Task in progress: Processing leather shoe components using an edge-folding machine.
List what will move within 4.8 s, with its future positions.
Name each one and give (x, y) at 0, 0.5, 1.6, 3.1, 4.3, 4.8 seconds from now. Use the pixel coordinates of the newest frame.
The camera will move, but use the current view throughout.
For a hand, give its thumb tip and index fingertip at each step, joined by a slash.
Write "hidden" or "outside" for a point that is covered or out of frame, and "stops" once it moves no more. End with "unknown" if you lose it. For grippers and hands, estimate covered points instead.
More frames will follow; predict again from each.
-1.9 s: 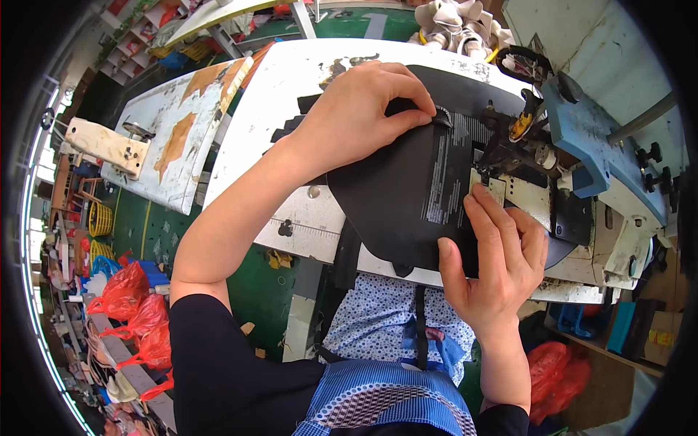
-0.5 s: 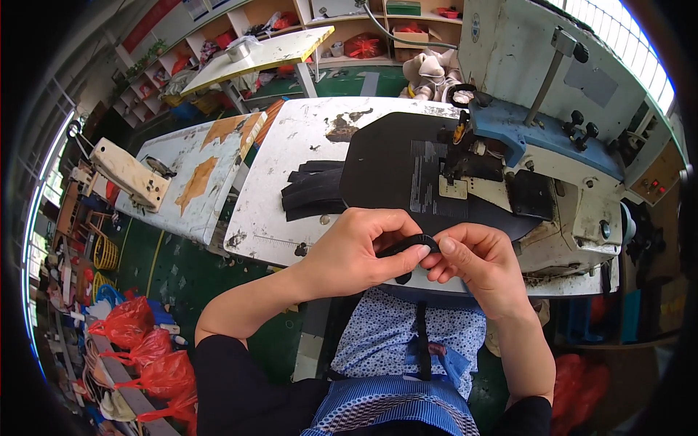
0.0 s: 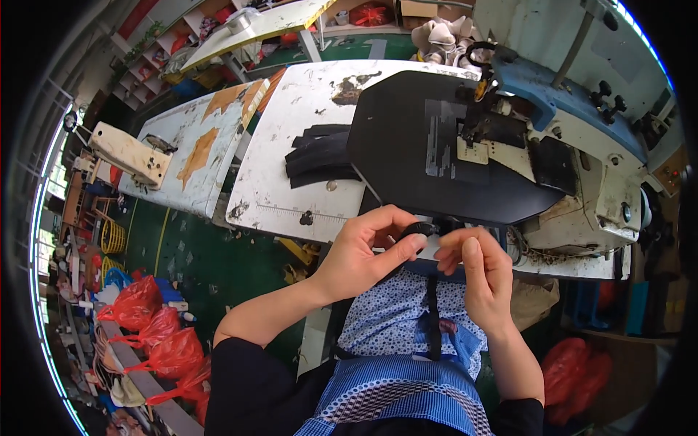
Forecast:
black leather strip: (414, 230) (392, 233) (407, 231) stops
black leather strip: (370, 202) (370, 202) (343, 214) (373, 260) (477, 181) (462, 179)
left hand: (422, 244)/(421, 235) (385, 232)/(380, 223) (370, 223)/(359, 219) (410, 234)/(400, 243) (463, 218)/(465, 153) (459, 196)/(462, 147)
right hand: (452, 246)/(441, 245) (419, 258)/(416, 255) (441, 268)/(438, 257) (444, 267)/(442, 258) (485, 210)/(486, 180) (483, 244)/(482, 202)

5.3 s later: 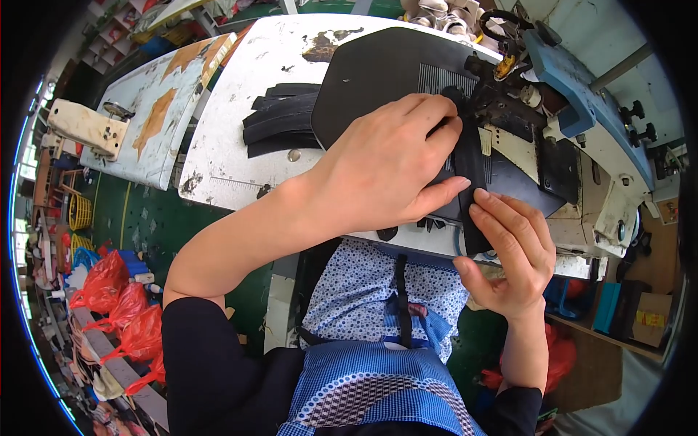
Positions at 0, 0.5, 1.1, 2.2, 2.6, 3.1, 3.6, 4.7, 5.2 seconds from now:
black leather strip: (469, 172) (466, 140) (457, 109) (400, 48) (369, 136) (428, 201) (482, 185) (468, 177) (466, 142)
left hand: (454, 181)/(456, 125) (454, 173)/(451, 115) (449, 144)/(450, 91) (413, 61)/(423, 35) (337, 156)/(337, 154) (372, 211)/(415, 199) (443, 202)/(454, 140) (448, 186)/(457, 138) (448, 182)/(456, 137)
right hand: (455, 250)/(478, 209) (459, 230)/(478, 197) (456, 203)/(474, 169) (461, 190)/(473, 155) (432, 222)/(427, 145) (441, 231)/(437, 185) (490, 209)/(495, 184) (462, 235)/(466, 202) (447, 238)/(465, 197)

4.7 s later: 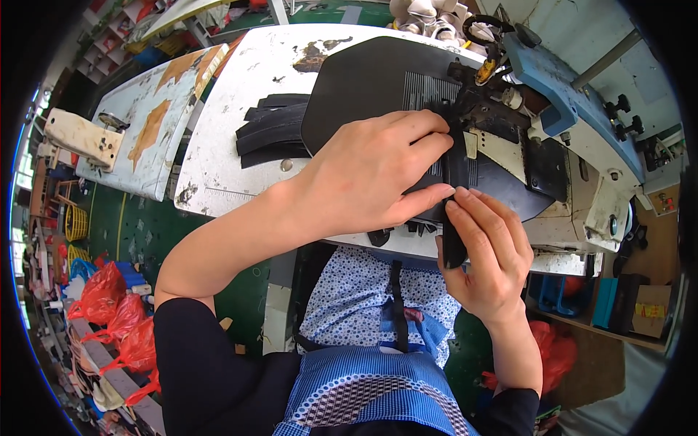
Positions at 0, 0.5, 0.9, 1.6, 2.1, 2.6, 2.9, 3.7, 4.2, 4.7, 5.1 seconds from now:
black leather strip: (456, 180) (452, 146) (450, 116) (444, 94) (440, 82) (434, 78) (421, 73) (341, 93) (375, 87) (381, 44) (307, 180)
left hand: (437, 190)/(443, 143) (436, 185)/(443, 142) (430, 159)/(436, 130) (426, 129)/(432, 107) (409, 130)/(434, 127) (402, 126)/(431, 125) (404, 129)/(435, 124) (411, 139)/(439, 120) (398, 87)/(407, 81) (370, 51)/(368, 45) (292, 131)/(298, 128)
right hand: (452, 237)/(455, 204) (437, 241)/(453, 200) (430, 222)/(447, 182) (396, 225)/(433, 160) (388, 224)/(435, 152) (386, 213)/(437, 146) (394, 208)/(442, 144) (426, 196)/(457, 153) (438, 192)/(457, 153) (434, 184)/(451, 151) (395, 228)/(392, 197)

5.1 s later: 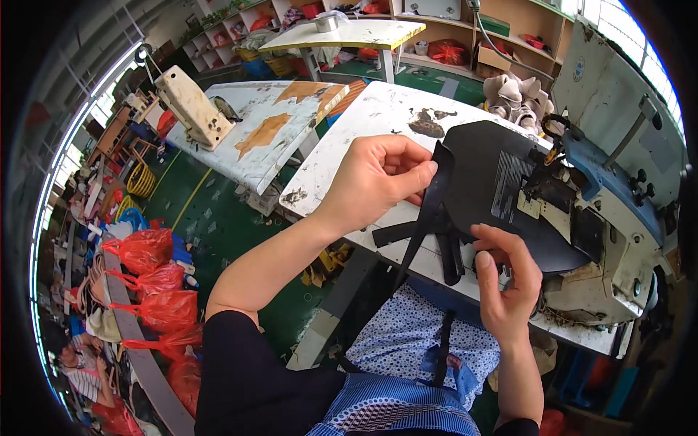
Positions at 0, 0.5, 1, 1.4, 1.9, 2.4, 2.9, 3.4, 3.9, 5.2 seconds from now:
black leather strip: (432, 205) (442, 281) (431, 294) (431, 311) (428, 317) (430, 311) (433, 324) (427, 322) (429, 303) (472, 227)
left hand: (434, 169)/(434, 169) (439, 262)/(440, 251) (437, 298)/(450, 297) (440, 317)/(444, 312) (438, 329)/(439, 331) (440, 317)/(442, 325) (435, 330)/(437, 326) (436, 329)/(444, 328) (435, 301)/(442, 298) (441, 221)/(440, 202)
right hand: (479, 255)/(482, 231) (438, 297)/(443, 294) (459, 301)/(464, 289) (458, 314)/(457, 302) (448, 326)/(449, 318) (453, 315)/(446, 316) (448, 330)/(452, 321) (463, 325)/(462, 324) (451, 317)/(439, 308) (472, 211)/(475, 209)

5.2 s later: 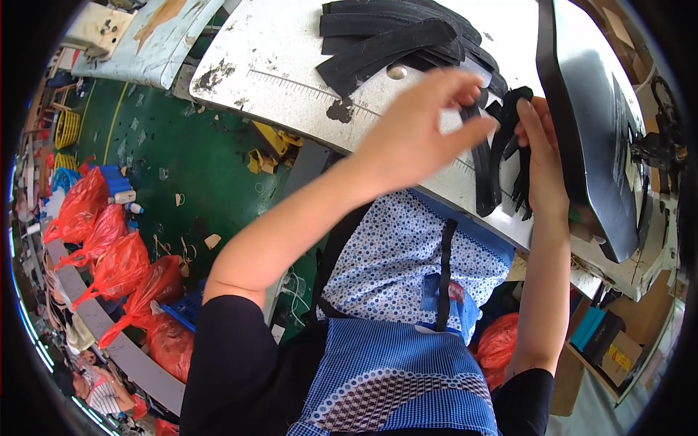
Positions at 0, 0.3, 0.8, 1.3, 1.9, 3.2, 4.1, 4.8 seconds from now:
black leather strip: (483, 163) (471, 193) (460, 247) (436, 256) (456, 245) hidden hidden hidden
black leather strip: hidden (481, 145) (481, 145) (481, 145) (481, 145) (459, 142) (466, 221) (601, 313)
left hand: (487, 121)/(482, 86) (486, 191)/(493, 181) (473, 252)/(475, 253) (453, 263)/(458, 257) (462, 252)/(467, 240) (445, 170)/(452, 122) (465, 207)/(445, 140) (615, 269)/(642, 180)
right hand: (513, 108)/(514, 104) (512, 179)/(513, 169) (499, 231)/(493, 228) (471, 260)/(476, 253) (482, 251)/(483, 243) (505, 152)/(539, 136) (450, 262)/(449, 260) (579, 309)/(583, 304)

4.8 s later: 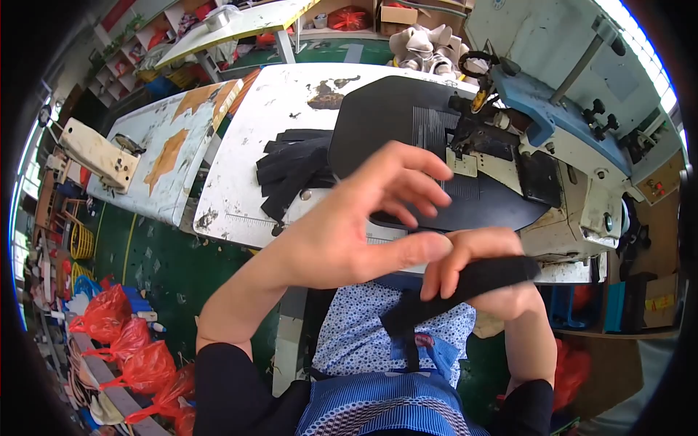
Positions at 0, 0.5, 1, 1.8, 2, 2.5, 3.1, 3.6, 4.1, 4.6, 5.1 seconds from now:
black leather strip: (460, 286) (466, 279) (443, 222) (474, 213) (470, 220) (467, 215) (464, 194) (459, 170) (456, 149) (446, 130) (433, 99)
left hand: (433, 247)/(438, 170) (467, 262)/(473, 189) (426, 194)/(429, 171) (443, 190)/(450, 167) (444, 187)/(451, 167) (442, 181)/(448, 162) (447, 190)/(444, 158) (448, 187)/(442, 155) (446, 180)/(442, 150) (440, 157)/(435, 131) (433, 121)/(428, 92)
right hand: (463, 295)/(449, 288) (470, 270)/(467, 299) (454, 263)/(455, 233) (474, 231)/(486, 211) (470, 242)/(483, 216) (473, 259)/(478, 229) (483, 256)/(474, 228) (469, 244)/(471, 216) (460, 230)/(466, 198) (447, 222)/(459, 181) (446, 217)/(458, 174)

